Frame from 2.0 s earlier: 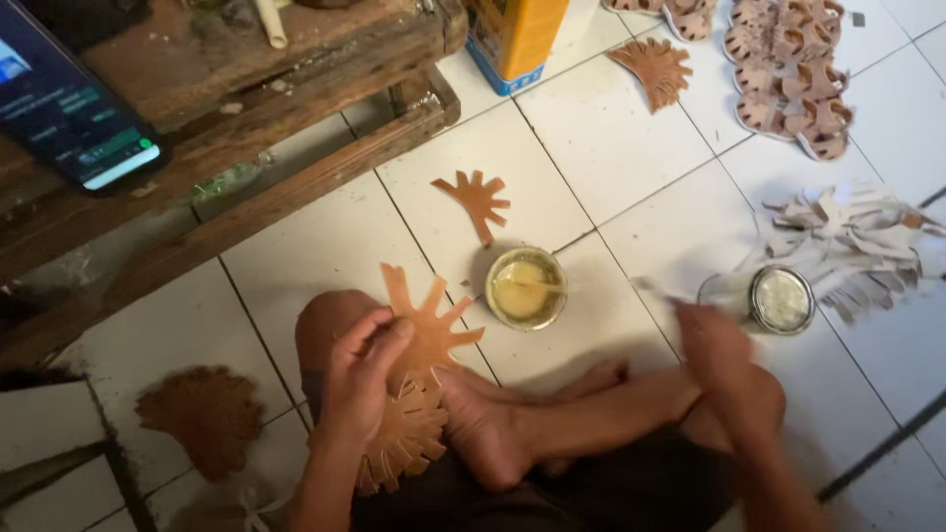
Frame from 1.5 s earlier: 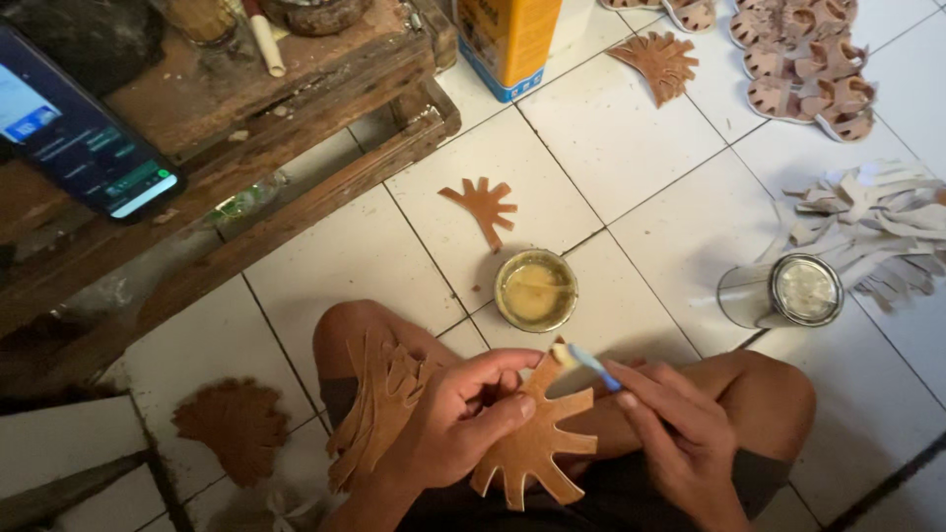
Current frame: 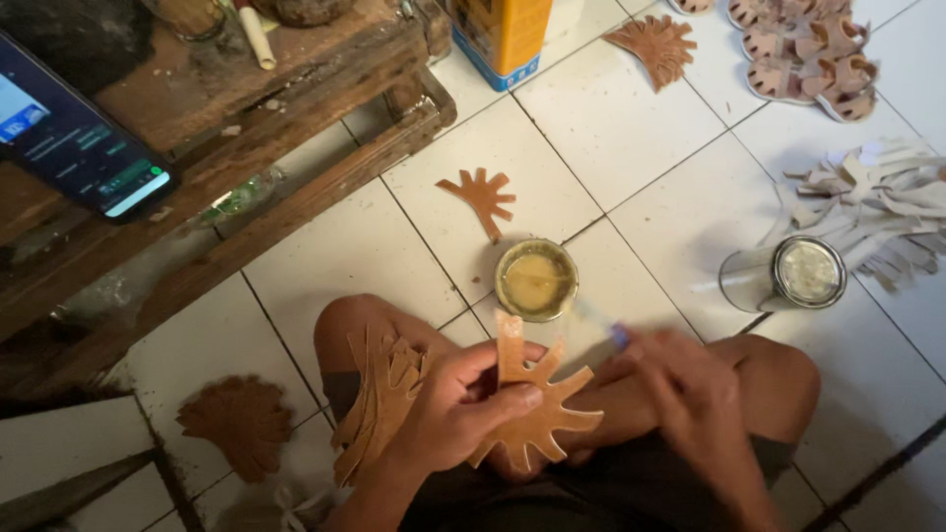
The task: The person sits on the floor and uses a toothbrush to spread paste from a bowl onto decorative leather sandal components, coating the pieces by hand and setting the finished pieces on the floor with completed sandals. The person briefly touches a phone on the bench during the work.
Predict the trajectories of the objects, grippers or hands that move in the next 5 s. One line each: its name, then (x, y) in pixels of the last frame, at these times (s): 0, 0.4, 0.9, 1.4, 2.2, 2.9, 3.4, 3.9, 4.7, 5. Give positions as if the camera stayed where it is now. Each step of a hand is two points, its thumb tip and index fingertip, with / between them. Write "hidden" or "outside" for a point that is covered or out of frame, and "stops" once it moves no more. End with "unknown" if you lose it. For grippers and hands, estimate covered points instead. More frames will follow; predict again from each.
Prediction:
blue toothbrush: (609, 328) (619, 370) (653, 317) (611, 351) (681, 333) (618, 352) (688, 329) (607, 326) (595, 339) (636, 312)
brown fan-shaped leather cutout: (535, 403) (521, 389) (507, 381) (506, 379) (491, 356) (496, 350) (465, 331) (426, 325) (460, 342) (457, 327)
left hand: (533, 394)/(543, 357) (536, 393)/(549, 359) (524, 395)/(531, 357) (529, 377)/(510, 353) (504, 349)/(504, 310) (504, 346)/(500, 312) (486, 332)/(488, 297) (453, 331)/(439, 281) (491, 348)/(492, 322) (483, 347)/(481, 302)
right hand: (645, 362)/(636, 335) (644, 389)/(633, 357) (672, 350)/(664, 327) (636, 381)/(627, 350) (696, 362)/(688, 337) (632, 382)/(624, 353) (693, 354)/(684, 329) (624, 352)/(614, 327) (612, 373)/(604, 346) (644, 347)/(635, 320)

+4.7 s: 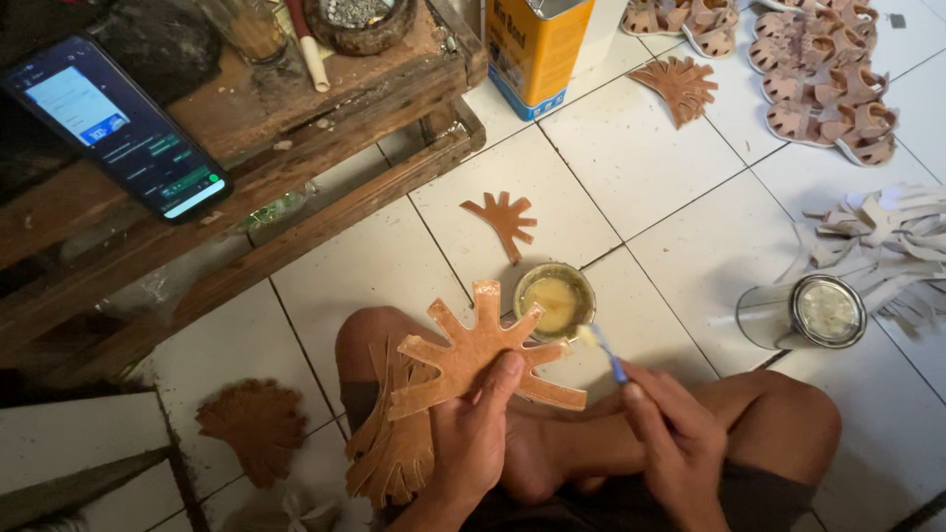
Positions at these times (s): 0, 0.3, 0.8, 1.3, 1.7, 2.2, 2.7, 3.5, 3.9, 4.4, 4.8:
blue toothbrush: (612, 362) (653, 337) (601, 361) (613, 372) (701, 302) (652, 247) (648, 251) (643, 252) (646, 253) (654, 245) (618, 262)
brown fan-shaped leather cutout: (482, 355) (483, 339) (473, 337) (495, 324) (517, 252) (622, 138) (662, 88) stops
left hand: (511, 362)/(513, 338) (505, 361)/(504, 318) (521, 355)/(511, 316) (533, 350)/(537, 325) (499, 290)/(511, 284) (587, 176)/(587, 178) (635, 119)/(634, 124) (632, 116)/(630, 119) (631, 121)/(631, 126) (467, 192)/(468, 196) (353, 312)/(358, 313)
right hand: (628, 396)/(621, 369) (661, 373)/(652, 346) (624, 393)/(621, 363) (638, 398)/(631, 374) (710, 314)/(699, 303) (657, 257)/(658, 254) (653, 264)/(651, 262) (649, 264)/(647, 263) (650, 265)/(648, 265) (660, 258)/(655, 257) (624, 276)/(620, 264)

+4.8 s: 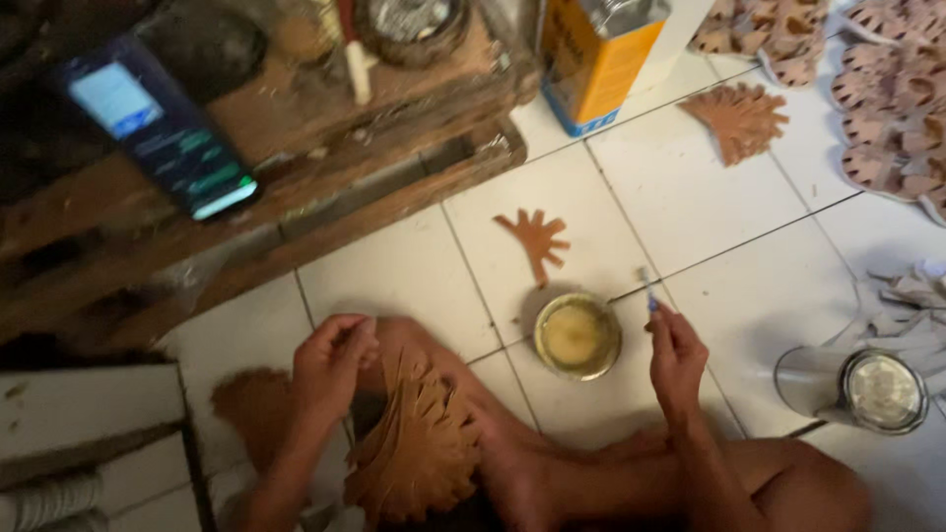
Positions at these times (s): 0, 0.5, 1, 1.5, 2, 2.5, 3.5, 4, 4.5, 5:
blue toothbrush: (652, 300) (626, 340) (618, 336) (634, 342) (689, 295) (671, 300) (660, 303) (665, 299) (682, 289) (664, 312)
brown fan-shaped leather cutout: (535, 236) (535, 236) (535, 236) (530, 238) (594, 192) (699, 135) (724, 124) stops
left hand: (369, 323)/(374, 324) (448, 475)/(413, 431) (493, 367)/(484, 351) (517, 228)/(515, 235) (569, 191)/(567, 188) (668, 145)/(662, 149) (672, 142)/(666, 147) (656, 153)/(654, 158) (475, 250)/(477, 263) (388, 404)/(385, 385)
right hand: (656, 316)/(654, 303) (635, 361)/(634, 344) (628, 358)/(626, 342) (639, 361)/(636, 348) (685, 314)/(686, 308) (672, 317)/(675, 306) (663, 321)/(667, 310) (669, 318)/(672, 307) (688, 305)/(685, 299) (664, 336)/(658, 322)

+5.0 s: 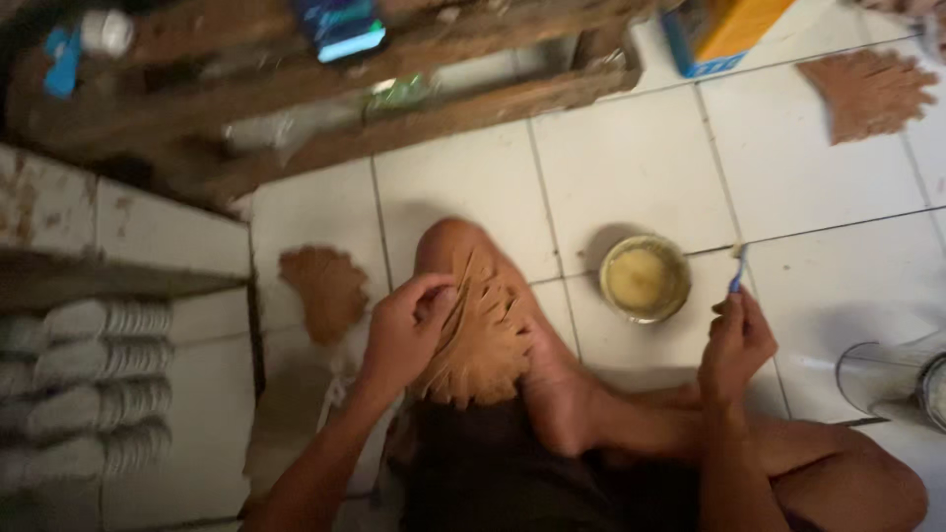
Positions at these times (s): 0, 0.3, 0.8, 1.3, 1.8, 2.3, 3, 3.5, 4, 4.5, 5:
blue toothbrush: (738, 276) (731, 281) (731, 278) (726, 296) (719, 302) (653, 297) (658, 322) (664, 349) (718, 333) (707, 357) (766, 362)
brown fan-shaped leather cutout: (325, 288) (325, 288) (325, 288) (323, 283) (371, 229) (529, 265) (577, 321) (573, 378) (543, 345) (622, 362) (678, 360)
left hand: (451, 296)/(449, 279) (473, 353)/(455, 314) (362, 288)/(345, 283) (329, 284)/(308, 281) (361, 233)/(374, 219) (501, 242)/(514, 241) (566, 302)/(577, 294) (577, 349)/(587, 319) (552, 318)/(550, 310) (576, 306)/(577, 283) (410, 113)/(375, 50)
right hand: (732, 299)/(727, 286) (728, 304)/(728, 289) (728, 301)/(722, 294) (728, 318)/(725, 305) (725, 320)/(712, 317) (660, 312)/(662, 309) (758, 393)/(756, 372) (689, 392)/(689, 359) (723, 370)/(713, 344) (661, 366)/(659, 359) (721, 359)/(715, 355)

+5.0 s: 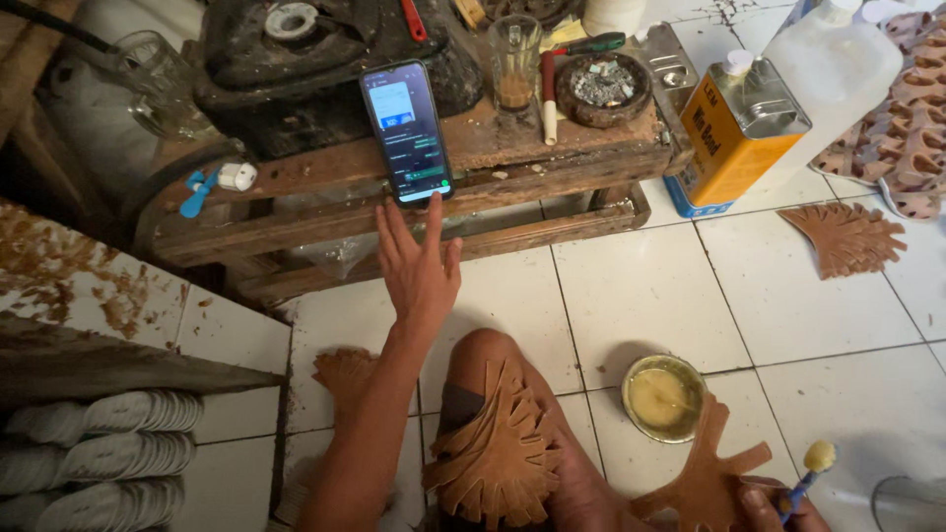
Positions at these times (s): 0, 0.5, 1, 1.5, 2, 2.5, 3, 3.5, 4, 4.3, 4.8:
blue toothbrush: (798, 492) (793, 493) (768, 486) (723, 468) (711, 467) (790, 487) (720, 500) (744, 509) (807, 482) (747, 512) (761, 525)
brown fan-shaped leather cutout: (707, 485) (703, 485) (684, 487) (639, 496) (639, 501) (639, 480) (653, 491) (642, 479) (636, 463) stops
left hand: (457, 240)/(435, 194) (452, 240)/(434, 191) (669, 468)/(670, 462) (644, 467)/(656, 439) (647, 477)/(659, 441) (653, 479)/(662, 454) (667, 488)/(675, 456) (661, 486)/(677, 468) (654, 479)/(654, 452) (662, 467)/(652, 431) (661, 468)/(650, 439)
right hand: (750, 487)/(744, 481) (754, 501)/(751, 493) (730, 502)/(726, 487) (740, 515)/(739, 471) (730, 516)/(732, 478) (796, 527)/(794, 492) (753, 531)/(750, 496) outside/(770, 513) (813, 525)/(811, 501) outside/(773, 516) outside/(780, 511)

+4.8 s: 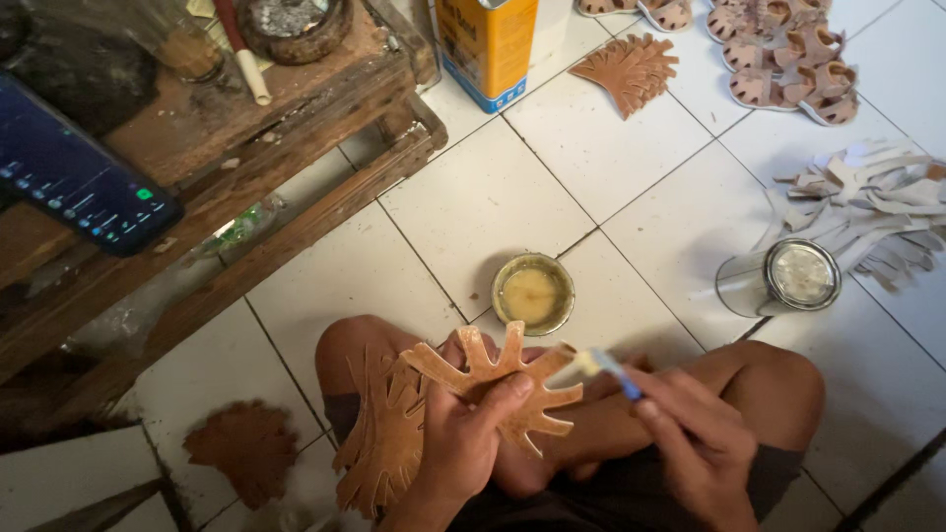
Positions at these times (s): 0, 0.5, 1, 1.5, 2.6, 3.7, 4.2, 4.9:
blue toothbrush: (621, 378) (612, 357) (609, 352) (628, 359) (597, 360) (647, 242) (617, 225) (609, 229)
brown fan-shaped leather cutout: (497, 384) (497, 379) (477, 359) (483, 340) (460, 322) (501, 228) (588, 119) (596, 102)
left hand: (520, 381)/(503, 359) (535, 381)/(530, 339) (517, 359)/(519, 336) (511, 349)/(512, 316) (510, 329)/(513, 304) (502, 240)/(510, 240) (576, 125)/(579, 133) (579, 110)/(582, 117)
right hand: (638, 390)/(631, 358) (585, 381)/(583, 371) (617, 382)/(610, 350) (657, 378)/(647, 350) (616, 385)/(611, 351) (655, 260)/(646, 252) (619, 241)/(621, 234) (613, 245)/(615, 238)

